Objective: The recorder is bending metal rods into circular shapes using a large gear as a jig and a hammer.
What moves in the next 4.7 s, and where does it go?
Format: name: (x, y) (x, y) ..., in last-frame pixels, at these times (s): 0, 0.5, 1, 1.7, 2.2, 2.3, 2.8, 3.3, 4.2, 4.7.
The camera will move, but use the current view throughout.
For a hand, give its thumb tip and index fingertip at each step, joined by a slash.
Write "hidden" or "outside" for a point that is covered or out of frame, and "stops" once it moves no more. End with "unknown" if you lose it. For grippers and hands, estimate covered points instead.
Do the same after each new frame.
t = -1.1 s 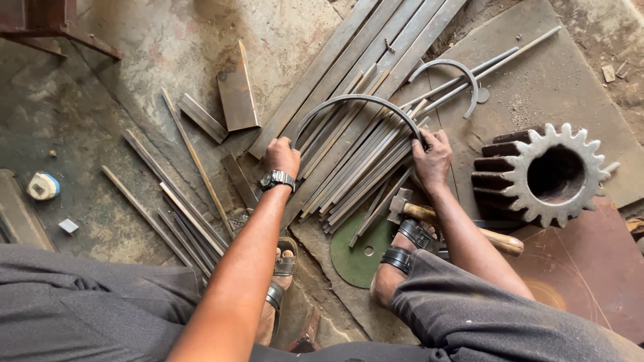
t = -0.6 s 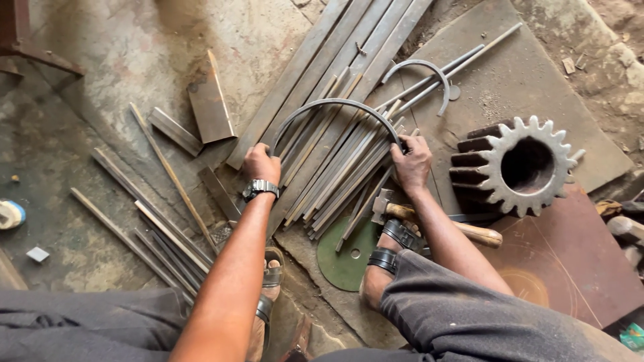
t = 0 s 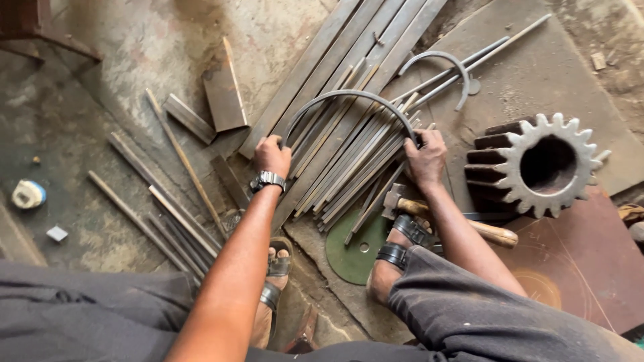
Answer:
large curved metal rods: (349, 93) (348, 90) (356, 95) (352, 94) (352, 93) (353, 94) (344, 91) (347, 89) (375, 96) (388, 101)
left hand: (284, 146)/(281, 140) (278, 149)/(277, 142) (284, 145)/(277, 137) (282, 139)/(276, 135) (282, 138)/(276, 135) (282, 138)/(276, 134) (282, 137)/(275, 134) (282, 135)/(275, 131) (288, 132)/(281, 126) (298, 130)/(284, 116)
right hand: (410, 139)/(415, 131) (407, 157)/(420, 145) (406, 167)/(416, 153) (401, 142)/(411, 136) (402, 139)/(412, 138) (401, 136)/(410, 136) (395, 124)/(404, 123) (398, 128)/(407, 125) (410, 166)/(422, 165) (411, 182)/(437, 161)

